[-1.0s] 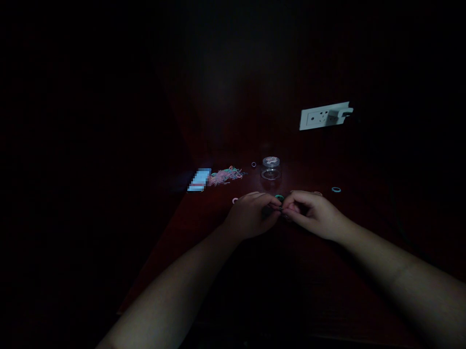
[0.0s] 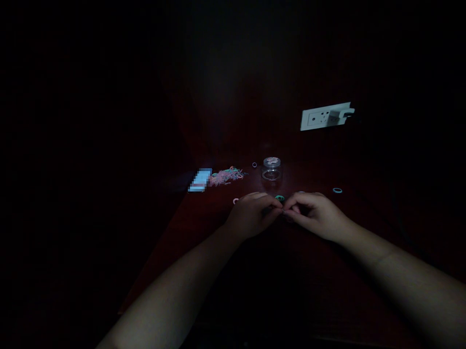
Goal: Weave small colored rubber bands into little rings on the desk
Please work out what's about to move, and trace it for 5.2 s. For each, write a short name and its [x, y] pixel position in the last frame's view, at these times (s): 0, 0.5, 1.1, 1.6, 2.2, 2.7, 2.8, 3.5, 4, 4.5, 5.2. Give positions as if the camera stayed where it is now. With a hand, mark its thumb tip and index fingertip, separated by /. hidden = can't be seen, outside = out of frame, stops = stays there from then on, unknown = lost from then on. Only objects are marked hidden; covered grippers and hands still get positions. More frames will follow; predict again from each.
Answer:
left hand: [281, 211]/[281, 210] [276, 216]/[277, 215] [274, 217]/[275, 216] [275, 217]/[276, 216] [278, 216]/[278, 212] [275, 212]/[277, 212] stops

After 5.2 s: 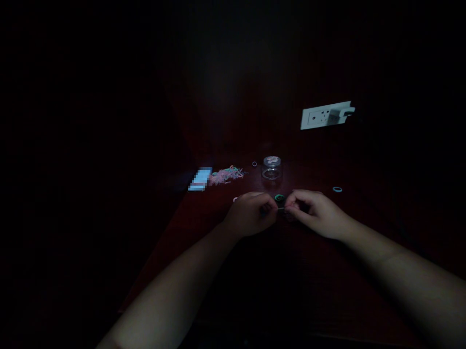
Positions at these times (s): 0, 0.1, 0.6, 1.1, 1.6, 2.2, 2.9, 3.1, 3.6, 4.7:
thin pale yellow rubber band: [281, 208] [281, 208] [281, 209] [281, 209] [278, 207] [238, 210] [235, 216] [235, 217] [237, 218] hidden
left hand: [274, 212]/[275, 212] [274, 212]/[275, 212] [274, 212]/[275, 213] [273, 212]/[273, 212] [269, 209]/[269, 210] [232, 214]/[234, 214] [229, 219]/[232, 217] [229, 221]/[231, 218] [232, 223]/[235, 215] [237, 223]/[239, 219]

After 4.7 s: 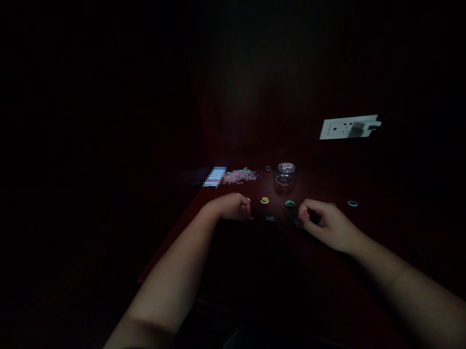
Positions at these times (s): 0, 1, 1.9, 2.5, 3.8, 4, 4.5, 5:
thin purple rubber band: hidden hidden [237, 178] [246, 179] [293, 212] stops
left hand: [247, 222]/[249, 219] [239, 185]/[244, 183] [234, 180]/[236, 178] [245, 179]/[243, 180] [290, 213]/[288, 212] stops
right hand: [299, 219]/[305, 223] [313, 203]/[316, 206] [326, 192]/[330, 196] [310, 201]/[312, 205] [297, 215]/[296, 217] [299, 214]/[298, 218] stops

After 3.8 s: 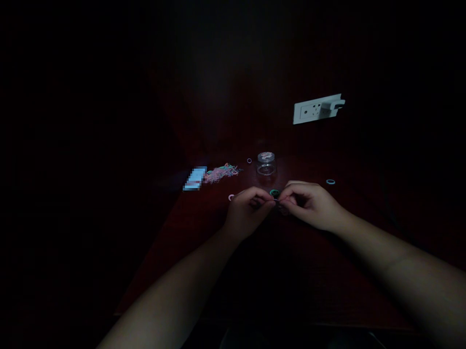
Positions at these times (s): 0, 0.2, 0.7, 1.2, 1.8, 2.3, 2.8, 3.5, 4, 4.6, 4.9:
thin purple rubber band: [277, 201] [277, 201] [277, 201] [277, 202] [278, 202] [280, 205] [280, 206] [279, 206] [279, 202] [309, 197] [312, 201]
left hand: [274, 202]/[272, 201] [274, 203]/[272, 201] [272, 204]/[272, 203] [273, 204]/[273, 205] [272, 205]/[273, 204] [275, 207]/[273, 201] [278, 209]/[277, 208] [276, 208]/[277, 208] [274, 209]/[272, 209] stops
right hand: [282, 203]/[281, 205] [283, 202]/[283, 205] [283, 200]/[285, 206] [283, 201]/[286, 207] [283, 201]/[285, 207] [284, 201]/[287, 206] [283, 205]/[284, 209] [282, 205]/[282, 209] [286, 203]/[288, 207] [314, 199]/[313, 200] [319, 202]/[317, 203]

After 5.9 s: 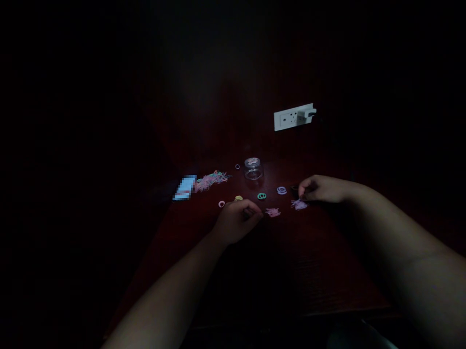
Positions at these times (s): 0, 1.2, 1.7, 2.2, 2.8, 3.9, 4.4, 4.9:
thin light blue-green rubber band: hidden hidden hidden [247, 191] [266, 203] [264, 205] stops
left hand: [261, 214]/[259, 216] [208, 196]/[209, 190] [209, 195]/[210, 189] [239, 197]/[247, 195] [256, 209]/[265, 205] [260, 207]/[260, 205] [258, 207]/[261, 207] [260, 207]/[263, 209]
right hand: [301, 201]/[302, 201] [285, 193]/[286, 193] [283, 194]/[284, 195] [269, 202]/[269, 203] [266, 203]/[272, 209] stops

